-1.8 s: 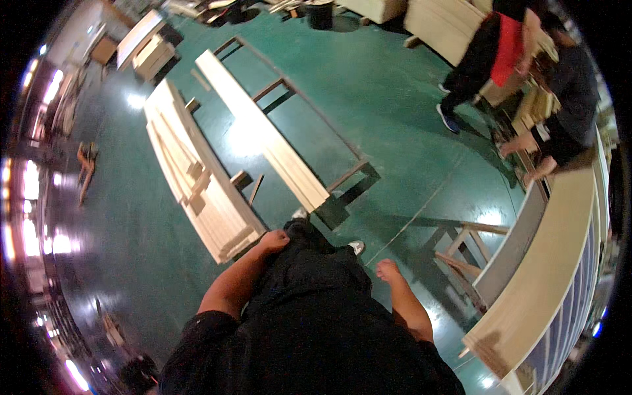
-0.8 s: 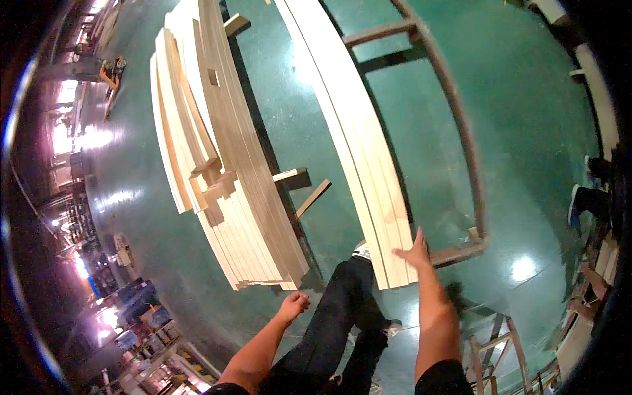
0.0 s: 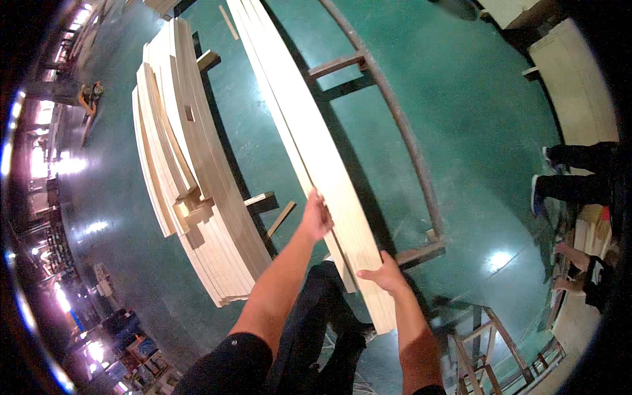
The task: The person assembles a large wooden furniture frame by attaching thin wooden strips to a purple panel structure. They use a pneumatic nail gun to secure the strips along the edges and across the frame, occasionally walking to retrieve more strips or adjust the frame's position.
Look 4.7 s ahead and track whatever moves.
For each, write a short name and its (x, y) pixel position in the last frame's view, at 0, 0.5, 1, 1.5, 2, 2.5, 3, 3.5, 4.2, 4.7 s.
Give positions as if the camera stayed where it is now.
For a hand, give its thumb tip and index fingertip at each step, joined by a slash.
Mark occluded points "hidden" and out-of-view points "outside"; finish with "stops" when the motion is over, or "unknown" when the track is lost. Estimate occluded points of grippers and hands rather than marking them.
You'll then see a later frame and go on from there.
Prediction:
long plywood strip: (316, 148) (296, 159) (303, 283) outside hidden hidden hidden hidden hidden hidden
long plywood strip: (305, 151) (285, 159) (284, 257) outside hidden hidden hidden hidden hidden outside
left hand: (316, 188)/(337, 193) (272, 150)/(305, 147) (310, 301)/(343, 291) unknown
right hand: (359, 274)/(377, 254) (338, 309)/(374, 276) outside outside unknown

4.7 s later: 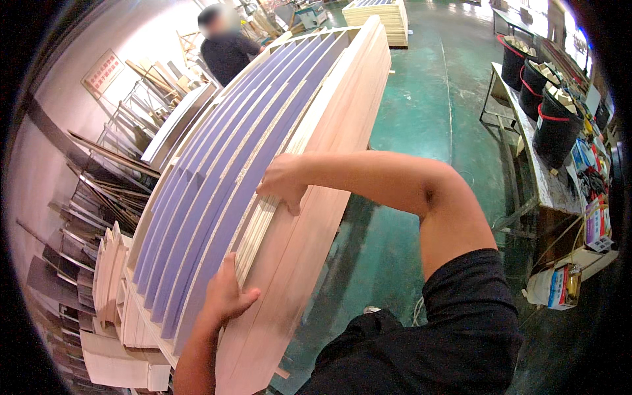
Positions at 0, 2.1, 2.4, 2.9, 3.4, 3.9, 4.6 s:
long plywood strip: (281, 183) (238, 247) stops
long plywood strip: (271, 180) (272, 185) (264, 204) (163, 251) (150, 225) (171, 197) (174, 178)
left hand: (254, 291)/(229, 254) (150, 359)/(139, 341) (162, 371)/(150, 352) (131, 359)/(127, 350) (102, 321)/(98, 307) (109, 283)/(106, 269) (129, 249)/(127, 237)
right hand: (302, 212)/(272, 195) (202, 198)/(208, 192) (151, 250)/(162, 243) (114, 283)/(119, 280) (118, 241)/(123, 237) (133, 205)/(140, 208) (125, 266)/(124, 258)

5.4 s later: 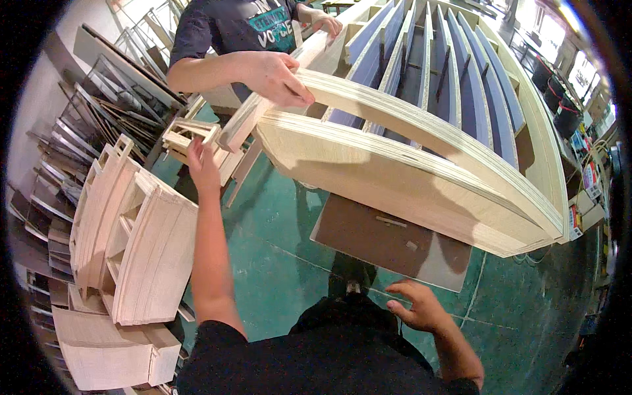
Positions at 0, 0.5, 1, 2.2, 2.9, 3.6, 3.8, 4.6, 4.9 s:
long plywood strip: (538, 104) (538, 104) (538, 104) (538, 104) (538, 104) (538, 104) (538, 104) (538, 104) (535, 125)
long plywood strip: (281, 79) (372, 40) stops
yellow pneumatic nail gun: (515, 221) (515, 221) (515, 221) (515, 221) (515, 221) (522, 216) (529, 195) (533, 224) (527, 265)
left hand: (206, 144)/(198, 138) (373, 305)/(372, 307) (477, 305)/(472, 309) (521, 176)/(517, 180) (492, 186)/(490, 189) (500, 202)/(496, 205) (536, 208)/(530, 209) (541, 252)/(555, 230) (537, 255)/(554, 223)
right hand: (389, 306)/(389, 291) (405, 327)/(405, 321) (485, 312)/(486, 305) (548, 183)/(544, 186) (515, 237)/(516, 235) (523, 220)/(523, 220) (534, 198)/(532, 195) (536, 229)/(534, 227) (527, 271)/(524, 267)

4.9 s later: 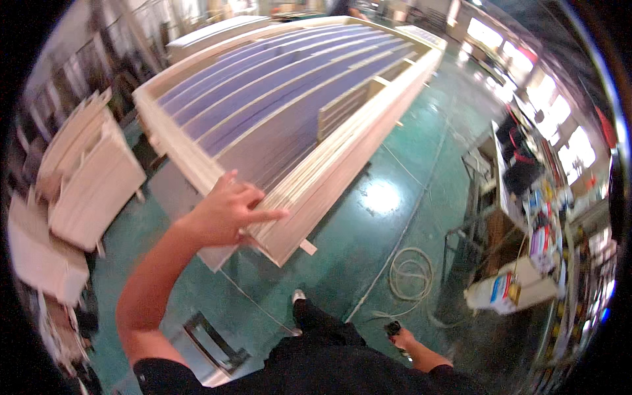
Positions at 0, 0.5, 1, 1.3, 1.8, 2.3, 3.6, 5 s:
long plywood strip: (370, 117) (378, 123) (382, 130) (381, 123) (380, 122) (370, 122) (369, 157) (369, 135)
yellow pneumatic nail gun: (395, 332) (347, 324) (310, 338) (297, 367) (302, 365) (304, 363) (311, 337) (279, 227)
left hand: (250, 245)/(287, 215) (258, 234)/(296, 218) (265, 234)/(305, 211) (262, 225)/(301, 206) (263, 222)/(302, 202) (257, 221)/(295, 201) (246, 203)/(266, 182) (315, 198)/(335, 206)
right hand: (390, 339)/(390, 333) (337, 329)/(342, 326) (300, 345)/(311, 338) (286, 372)/(298, 367) (290, 370)/(301, 365) (293, 369)/(307, 362) (296, 329)/(305, 327) (239, 208)/(271, 203)

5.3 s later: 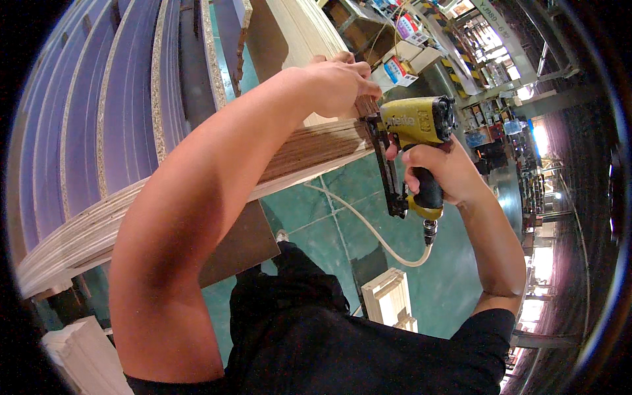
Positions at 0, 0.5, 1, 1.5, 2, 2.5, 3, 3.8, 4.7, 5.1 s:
long plywood strip: (314, 30) (311, 34) (302, 24) hidden hidden hidden hidden hidden hidden hidden
yellow pneumatic nail gun: (413, 141) (411, 139) (412, 146) (408, 212) (284, 294) (159, 333) (112, 330) (81, 356) (62, 346) hidden
left hand: (341, 102)/(371, 96) (342, 98)/(375, 96) (338, 94)/(374, 93) (324, 86)/(366, 93) (233, 319)/(234, 307) (61, 318)/(49, 307) unknown
right hand: (406, 155)/(393, 137) (403, 152)/(393, 138) (401, 160)/(393, 143) (395, 233)/(390, 195) (286, 312)/(275, 294) (160, 350)/(155, 330) (114, 347)/(111, 330) (79, 358)/(75, 340) (61, 350)/(56, 328) unknown

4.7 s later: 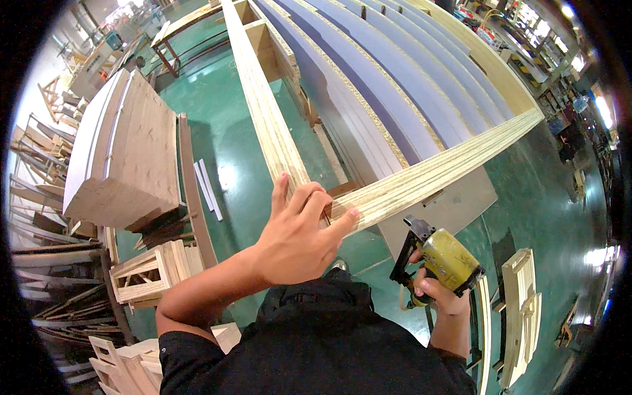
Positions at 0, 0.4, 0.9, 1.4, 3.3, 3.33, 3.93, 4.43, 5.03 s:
long plywood strip: (259, 99) (261, 105) (270, 102) (268, 103) (435, 31) (435, 31) hidden hidden hidden
yellow pneumatic nail gun: (439, 262) (441, 258) (416, 283) (388, 271) (521, 285) (523, 282) (544, 209) (546, 154) (550, 104)
left hand: (331, 243)/(353, 216) (300, 253)/(349, 216) (304, 231)/(367, 214) (303, 224)/(353, 207) (499, 292)/(497, 281) (502, 288)/(501, 278) (539, 205)/(534, 200) (540, 158)/(536, 153) (551, 115)/(546, 100)
right hand: (420, 282)/(426, 246) (419, 281)/(425, 245) (385, 313)/(399, 268) (353, 299)/(371, 254) (521, 289)/(515, 279) (523, 286)/(517, 277) (542, 209)/(540, 206) (546, 153)/(544, 153) (553, 107)/(548, 107)

